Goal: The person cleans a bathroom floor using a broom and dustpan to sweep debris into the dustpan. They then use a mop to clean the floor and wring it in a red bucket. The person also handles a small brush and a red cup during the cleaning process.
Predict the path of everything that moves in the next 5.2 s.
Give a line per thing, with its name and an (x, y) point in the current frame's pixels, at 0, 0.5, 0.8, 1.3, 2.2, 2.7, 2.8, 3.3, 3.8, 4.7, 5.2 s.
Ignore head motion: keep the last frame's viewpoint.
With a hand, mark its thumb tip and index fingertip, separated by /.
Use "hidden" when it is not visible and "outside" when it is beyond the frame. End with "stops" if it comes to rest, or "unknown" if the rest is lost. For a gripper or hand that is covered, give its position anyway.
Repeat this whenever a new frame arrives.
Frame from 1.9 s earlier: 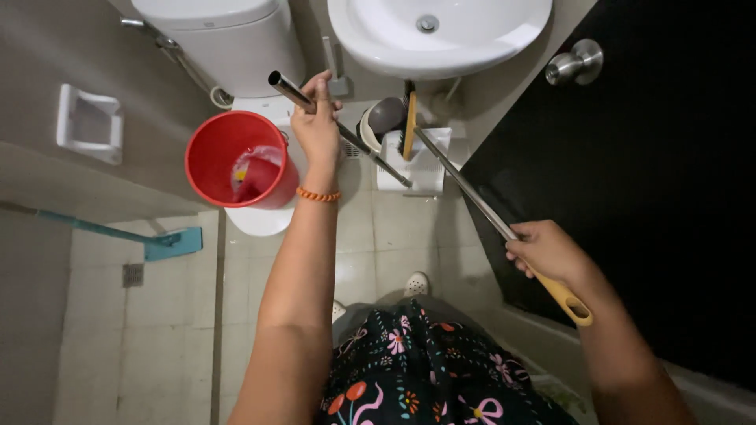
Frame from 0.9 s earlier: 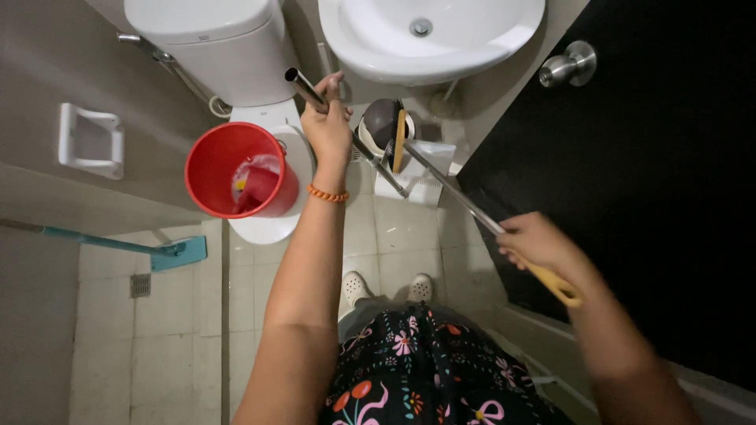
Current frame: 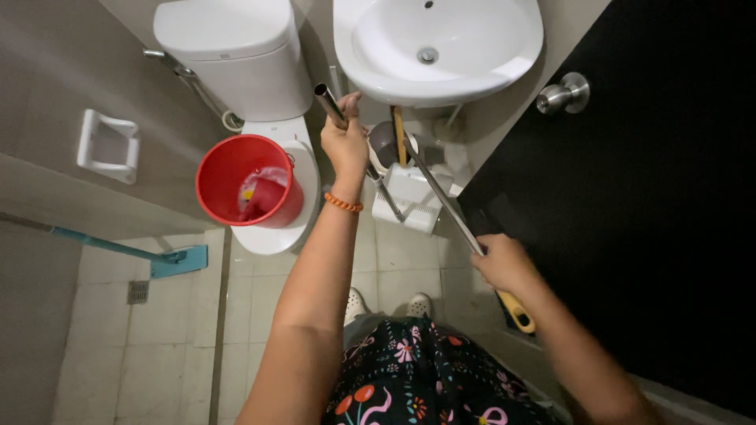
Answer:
broom with yellow head and grip: (449, 205) (462, 196) (457, 199) (467, 212) (465, 222) (460, 215) (460, 212) (470, 201) (465, 203) (435, 220) (448, 231)
white long-handled dustpan: (410, 197) (408, 198) (411, 196) (406, 195) (414, 182) (403, 203) (403, 202) (395, 205) (388, 208) (389, 208) (390, 219)
left hand: (352, 98)/(357, 95) (356, 99)/(361, 97) (358, 95)/(363, 94) (357, 110)/(364, 108) (354, 173)/(363, 171) (380, 191)/(383, 187) (383, 191)/(386, 188) (372, 219)/(365, 213) (371, 222)/(368, 219) (378, 222)/(376, 217) (377, 223)/(375, 220)
right hand: (474, 256)/(472, 250) (481, 241)/(479, 235) (476, 244)/(474, 243) (484, 264)/(485, 251) (468, 262)/(477, 260) (468, 248)/(469, 249) (470, 249)/(471, 241) (492, 241)/(491, 254) (473, 231)/(474, 237) (443, 249)/(441, 254) (478, 259)/(468, 248)

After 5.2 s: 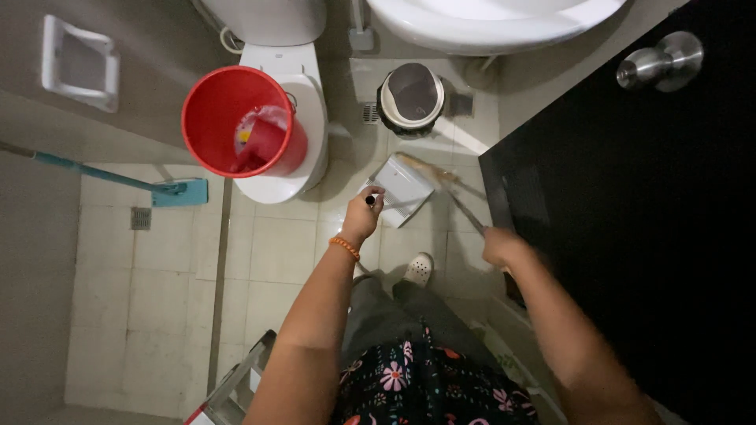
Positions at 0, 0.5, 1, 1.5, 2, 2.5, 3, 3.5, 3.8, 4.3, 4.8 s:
broom with yellow head and grip: (463, 210) (447, 220) (468, 223) (473, 211) (477, 221) (492, 224) (481, 223) (474, 207) (486, 226) (452, 217) (423, 190)
white long-handled dustpan: (399, 191) (398, 196) (406, 219) (423, 212) (418, 218) (414, 202) (418, 191) (400, 219) (383, 213) (369, 221) (346, 218)
left hand: (384, 195)/(381, 190) (387, 212)/(381, 199) (372, 188)/(369, 183) (375, 158)/(373, 147) (350, 146)/(349, 136) (328, 114)/(326, 107) (329, 90)/(325, 83) (344, 116)/(340, 106) (354, 131)/(351, 122) (338, 168)/(329, 152) (312, 184)/(302, 181)
right hand: (492, 248)/(482, 232) (455, 253)/(457, 256) (480, 263)/(478, 268) (479, 275)/(491, 258) (485, 287)/(486, 277) (508, 297)/(512, 274) (494, 287)/(490, 275) (480, 268)/(494, 237) (507, 293)/(519, 263) (465, 248)/(464, 253) (433, 220)/(431, 223)

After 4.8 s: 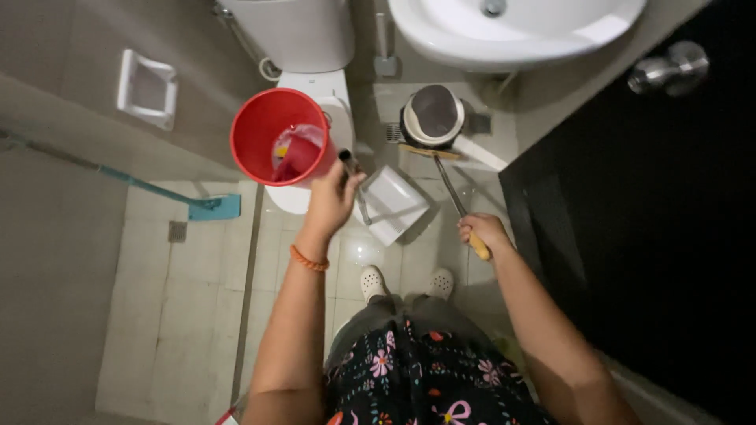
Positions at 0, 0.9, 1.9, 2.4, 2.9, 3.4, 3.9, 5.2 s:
broom with yellow head and grip: (452, 192) (452, 132) (399, 238) (393, 242) (454, 226) (519, 215) (547, 199) (551, 165)
white long-handled dustpan: (390, 205) (364, 184) (327, 255) (329, 251) (411, 212) (512, 189) (535, 187) (518, 175)
left hand: (360, 175)/(352, 172) (347, 207)/(345, 201) (317, 250)/(318, 248) (337, 236)/(337, 229) (409, 202)/(411, 198) (499, 190)/(507, 187) (551, 170)/(549, 167) (482, 168)/(481, 149)
right hand: (462, 220)/(461, 223) (466, 157)/(467, 161) (419, 250)/(417, 255) (417, 253)/(409, 255) (484, 222)/(470, 226) (565, 210)/(555, 206) (572, 208)/(565, 200) (607, 147)/(567, 153)

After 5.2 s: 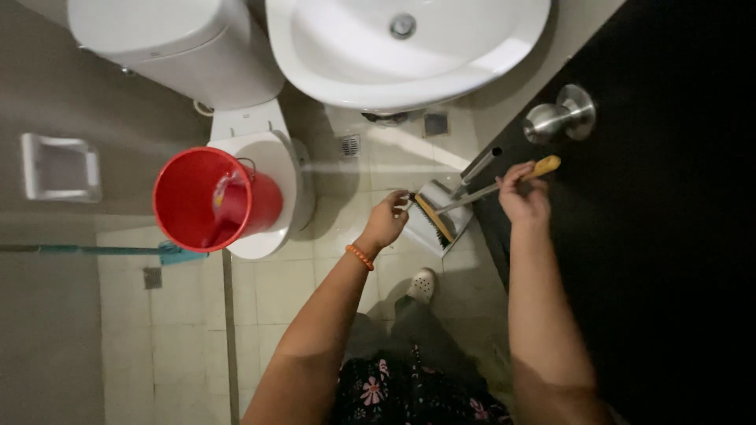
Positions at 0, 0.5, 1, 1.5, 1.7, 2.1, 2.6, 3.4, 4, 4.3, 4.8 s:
broom with yellow head and grip: (482, 192) (477, 201) (472, 214) (402, 199) (355, 181) (311, 152) (284, 127) (257, 105) (226, 142) (209, 143) (209, 143)
white long-handled dustpan: (436, 218) (436, 218) (419, 212) (393, 222) (354, 207) (333, 174) (339, 160) (372, 164) stops
left hand: (405, 212)/(404, 190) (461, 189)/(465, 149) (486, 193)/(494, 173) (382, 170)/(378, 153) (314, 149)/(309, 138) (257, 127)/(249, 120) (229, 90)/(221, 89) (217, 89)/(184, 75) (215, 129)/(177, 141) (221, 164)/(189, 163) (199, 279)/(174, 268)
right hand: (532, 172)/(498, 176) (522, 179)/(507, 183) (506, 204)/(496, 209) (419, 160)/(407, 171) (366, 146)/(357, 157) (312, 125)/(298, 124) (264, 90)/(256, 106) (237, 69)/(243, 62) (259, 132)/(262, 126) (262, 151)/(263, 158) (232, 240)/(235, 245)

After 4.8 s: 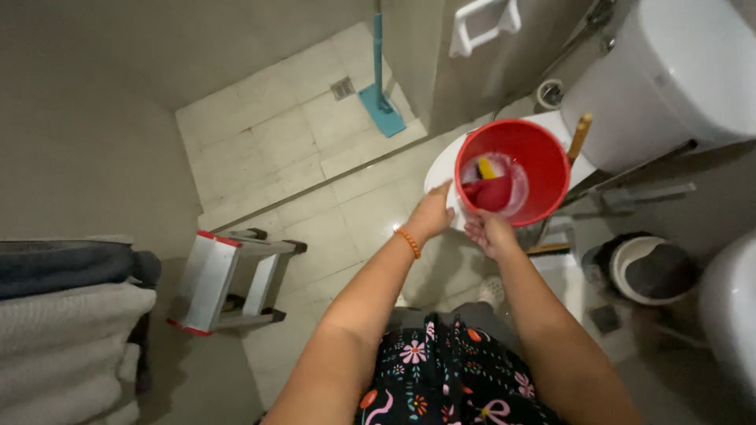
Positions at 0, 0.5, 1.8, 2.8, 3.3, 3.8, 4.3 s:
red plastic water dipper: (490, 192) (490, 192) (502, 162) (488, 164) (477, 119) (288, 127) (203, 159)
left hand: (451, 209)/(452, 181) (438, 202)/(444, 180) (465, 195)/(473, 177) (463, 191)/(469, 177) (454, 133)/(423, 133) (312, 141)/(327, 145) (221, 176)/(232, 169)
right hand: (479, 210)/(472, 212) (480, 201)/(475, 194) (501, 206)/(512, 178) (511, 185)/(506, 181) (517, 158)/(510, 158) (314, 161)/(310, 166) (222, 163)/(220, 157)

